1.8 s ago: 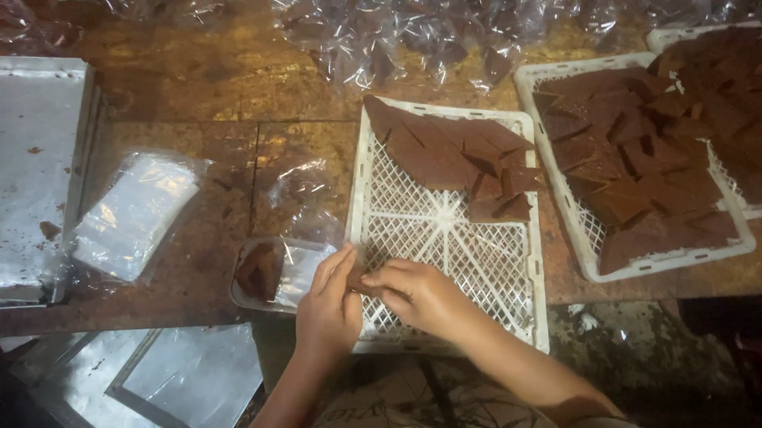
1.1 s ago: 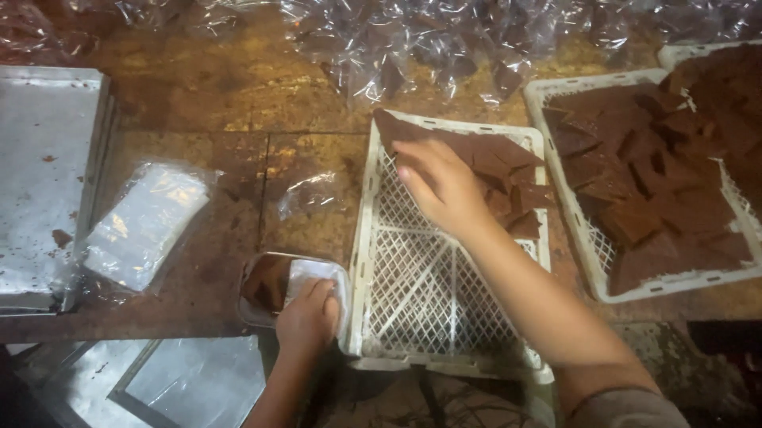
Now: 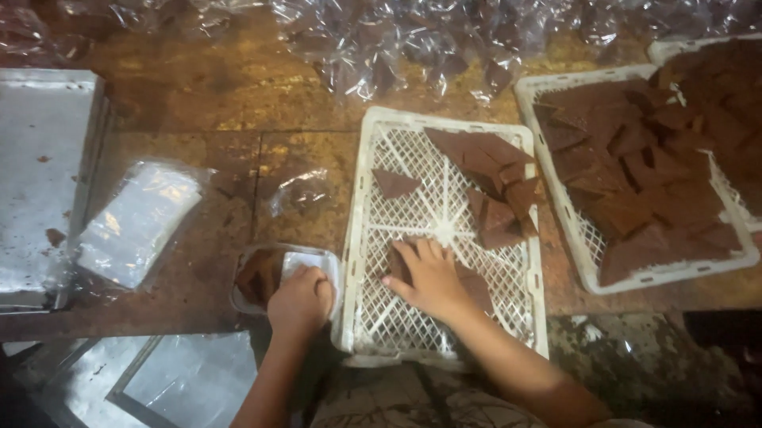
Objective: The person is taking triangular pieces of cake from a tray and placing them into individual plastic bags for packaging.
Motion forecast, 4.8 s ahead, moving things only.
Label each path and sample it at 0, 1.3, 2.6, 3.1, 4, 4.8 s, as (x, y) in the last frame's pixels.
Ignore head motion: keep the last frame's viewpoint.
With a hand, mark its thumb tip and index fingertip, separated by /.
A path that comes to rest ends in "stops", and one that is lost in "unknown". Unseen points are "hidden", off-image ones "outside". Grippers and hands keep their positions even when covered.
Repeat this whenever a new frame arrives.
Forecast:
triangular brown cake piece: hidden (423, 256) (344, 272) (382, 281) hidden hidden
triangular brown cake piece: hidden (401, 266) (401, 266) (401, 266) (399, 255) (445, 261)
clear plastic bag: (304, 267) (330, 270) hidden hidden hidden hidden
clear plastic bag: hidden hidden (324, 260) (359, 275) hidden hidden
left hand: (323, 282)/(320, 281) (333, 302)/(342, 266) (333, 299)/(341, 254) (365, 321)/(389, 287) (331, 311)/(341, 308) (338, 305)/(335, 297)
right hand: (388, 274)/(394, 239) (373, 302)/(351, 288) (384, 304)/(358, 268) (398, 294)/(368, 276) (399, 267)/(388, 237) (422, 268)/(420, 246)

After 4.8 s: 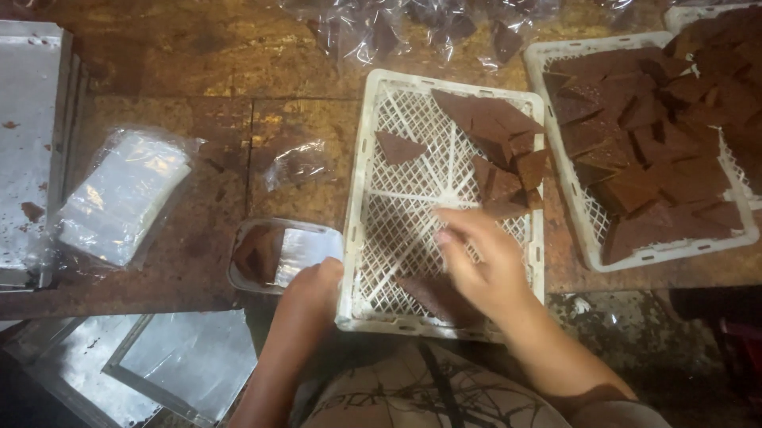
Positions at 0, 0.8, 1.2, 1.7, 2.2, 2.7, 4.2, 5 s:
triangular brown cake piece: (457, 241) (376, 277) (380, 249) (389, 86) hidden hidden hidden hidden
triangular brown cake piece: (429, 295) (429, 295) (429, 295) (429, 295) (473, 289) (368, 291) hidden hidden
clear plastic bag: (312, 256) (341, 252) (359, 238) (371, 99) hidden hidden hidden hidden
clear plastic bag: hidden hidden hidden (310, 257) (316, 259) (330, 249) hidden hidden
left hand: (343, 284)/(339, 276) (353, 281)/(366, 245) (391, 294)/(408, 261) (341, 280)/(341, 264) (322, 281)/(324, 275) (342, 291)/(348, 241) (325, 361)/(303, 332) (329, 359)/(315, 327)
right hand: (435, 248)/(433, 226) (394, 301)/(377, 289) (399, 272)/(396, 271) (492, 243)/(496, 207) (481, 306)/(484, 280) (394, 312)/(374, 271) (556, 253)/(567, 230) (556, 251)/(555, 240)

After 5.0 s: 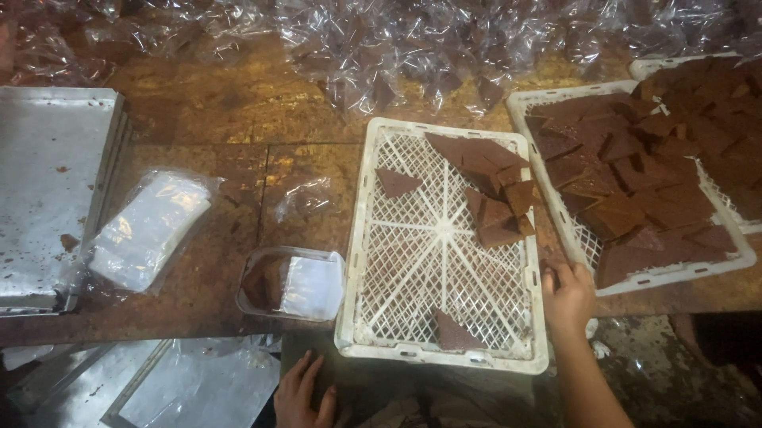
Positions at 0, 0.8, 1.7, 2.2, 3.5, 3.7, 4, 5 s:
triangular brown cake piece: (454, 333) (454, 333) (454, 333) (445, 349) (428, 304) hidden hidden hidden
triangular brown cake piece: (519, 196) (519, 196) (519, 196) (519, 196) (519, 196) (518, 195) (515, 193) (403, 285)
clear plastic bag: (312, 287) (312, 287) (312, 287) (312, 286) (426, 317) (330, 109) hidden hidden
clear plastic bag: hidden hidden hidden hidden hidden (313, 282) (315, 282) (381, 272)
left hand: (333, 390)/(319, 357) (336, 388)/(323, 349) (338, 333)/(318, 349) (325, 306)/(325, 300) (382, 327)/(407, 312) (339, 305)/(333, 292) (326, 305)/(332, 298) (393, 317)/(412, 287)
right hand: (553, 273)/(550, 263) (555, 275)/(549, 264) (549, 263)/(544, 258) (443, 375)/(433, 358) (444, 300)/(405, 270) (487, 226)/(502, 181) (504, 201)/(521, 173) (417, 280)/(401, 259)

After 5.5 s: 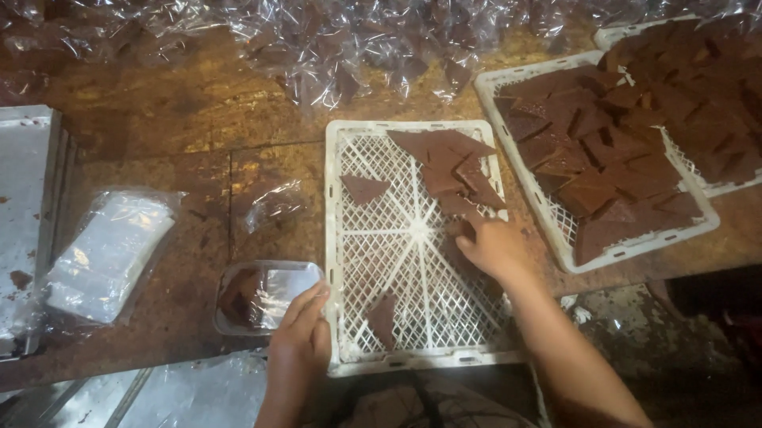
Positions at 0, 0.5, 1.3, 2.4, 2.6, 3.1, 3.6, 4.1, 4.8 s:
triangular brown cake piece: (462, 226) (368, 313) hidden hidden hidden hidden hidden hidden hidden
triangular brown cake piece: (382, 320) (381, 321) (380, 322) (377, 306) (368, 317) (279, 67) hidden hidden hidden
triangular brown cake piece: hidden (478, 251) (478, 251) (478, 251) (478, 251) (478, 251) (455, 254) (434, 265) (393, 290)
clear plastic bag: (298, 291) (348, 298) hidden hidden hidden hidden hidden hidden hidden
clear plastic bag: hidden hidden (296, 290) (301, 293) (343, 302) (272, 70) hidden hidden hidden
clear plastic bag: hidden hidden hidden hidden hidden (294, 294) (295, 294) (297, 292) (314, 299)
left hand: (316, 320)/(330, 293) (363, 323)/(373, 282) (319, 307)/(327, 322) (312, 329)/(324, 284) (356, 331)/(360, 285) (317, 317)/(316, 306) (314, 323)/(320, 315) (306, 329)/(320, 295) (330, 340)/(344, 293)
right hand: (462, 238)/(466, 220) (394, 329)/(368, 306) (379, 316)/(367, 294) (396, 321)/(378, 303) (384, 330)/(362, 315) (482, 242)/(479, 209) (454, 264)/(455, 259) (445, 272)/(437, 248) (425, 306)/(409, 285)

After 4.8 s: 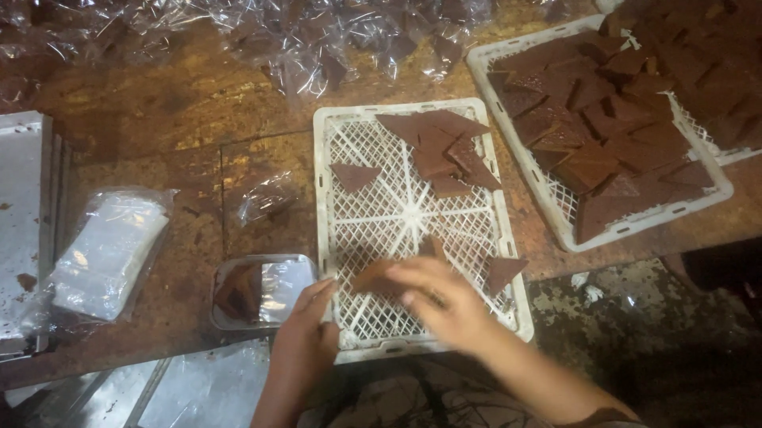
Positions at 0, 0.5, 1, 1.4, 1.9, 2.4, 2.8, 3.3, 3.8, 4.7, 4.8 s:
triangular brown cake piece: (376, 278) (418, 298) hidden hidden hidden hidden hidden hidden hidden hidden hidden
triangular brown cake piece: (431, 250) (431, 250) (432, 257) (412, 311) (355, 292) hidden hidden hidden hidden hidden hidden
triangular brown cake piece: (504, 272) (504, 272) (504, 272) (504, 272) (504, 272) (504, 252) (504, 241) (354, 267) hidden hidden hidden
triangular brown cake piece: (352, 176) (352, 176) (352, 176) (352, 176) (352, 176) (352, 176) (352, 176) (352, 176) (352, 176) (313, 278) (320, 286)
clear plastic bag: (305, 289) (415, 294) hidden hidden hidden hidden hidden hidden hidden hidden hidden
clear plastic bag: hidden hidden (289, 285) (289, 288) (335, 274) hidden hidden hidden hidden hidden hidden
clear plastic bag: hidden hidden hidden hidden hidden (288, 284) (287, 282) (329, 256) hidden hidden hidden
clear plastic bag: hidden hidden hidden hidden hidden hidden hidden hidden (287, 286) (295, 266) (311, 269)
left hand: (323, 329)/(335, 282) (336, 311)/(345, 296) (299, 311)/(307, 303) (298, 316)/(312, 290) (346, 329)/(360, 280) (308, 305)/(304, 313) (308, 307)/(313, 288) (360, 302)/(368, 255) (311, 316)/(311, 304) (300, 310)/(306, 260) (310, 308)/(316, 261)
right hand: (411, 292)/(391, 273) (439, 294)/(403, 287) (422, 277)/(416, 251) (412, 318)/(395, 292) (364, 307)/(351, 299) (473, 258)/(435, 234) (498, 251)/(491, 229) (375, 284)/(363, 276) (382, 167)/(388, 114) (357, 294)/(310, 275) (364, 291)/(319, 287)

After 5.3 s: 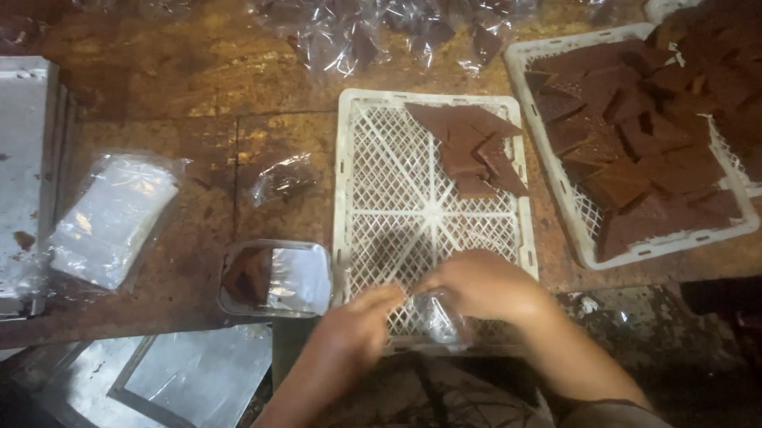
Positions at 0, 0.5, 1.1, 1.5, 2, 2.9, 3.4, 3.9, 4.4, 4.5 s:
triangular brown cake piece: hidden (481, 158) (382, 286) (443, 184) hidden hidden hidden hidden hidden hidden
triangular brown cake piece: hidden hidden hidden (399, 272) (392, 284) (400, 301) hidden hidden hidden hidden
triangular brown cake piece: hidden hidden (387, 322) (387, 322) (387, 322) (385, 310) (383, 305) (375, 289) (422, 309) (434, 304)
clear plastic bag: hidden (298, 269) (319, 245) (418, 167) hidden hidden hidden hidden hidden hidden
clear plastic bag: hidden hidden hidden (297, 272) (300, 274) (397, 302) hidden hidden hidden hidden
clear plastic bag: hidden hidden hidden hidden hidden hidden (298, 273) (306, 273) (416, 314) (426, 303)
left hand: (372, 323)/(396, 298) (325, 295)/(331, 295) (364, 302)/(374, 261) (340, 288)/(344, 297) (322, 300)/(330, 292) (375, 337)/(401, 309) (320, 296)/(323, 296) (327, 318)/(341, 266) (366, 322)/(388, 308) (342, 300)/(344, 290)
right hand: (430, 297)/(397, 277) (470, 161)/(497, 120) (393, 293)/(400, 274) (460, 246)/(460, 181) (409, 278)/(406, 270) (416, 289)/(386, 278) (369, 315)/(385, 289) (388, 300)/(378, 286) (417, 295)/(393, 298) (442, 291)/(417, 287)

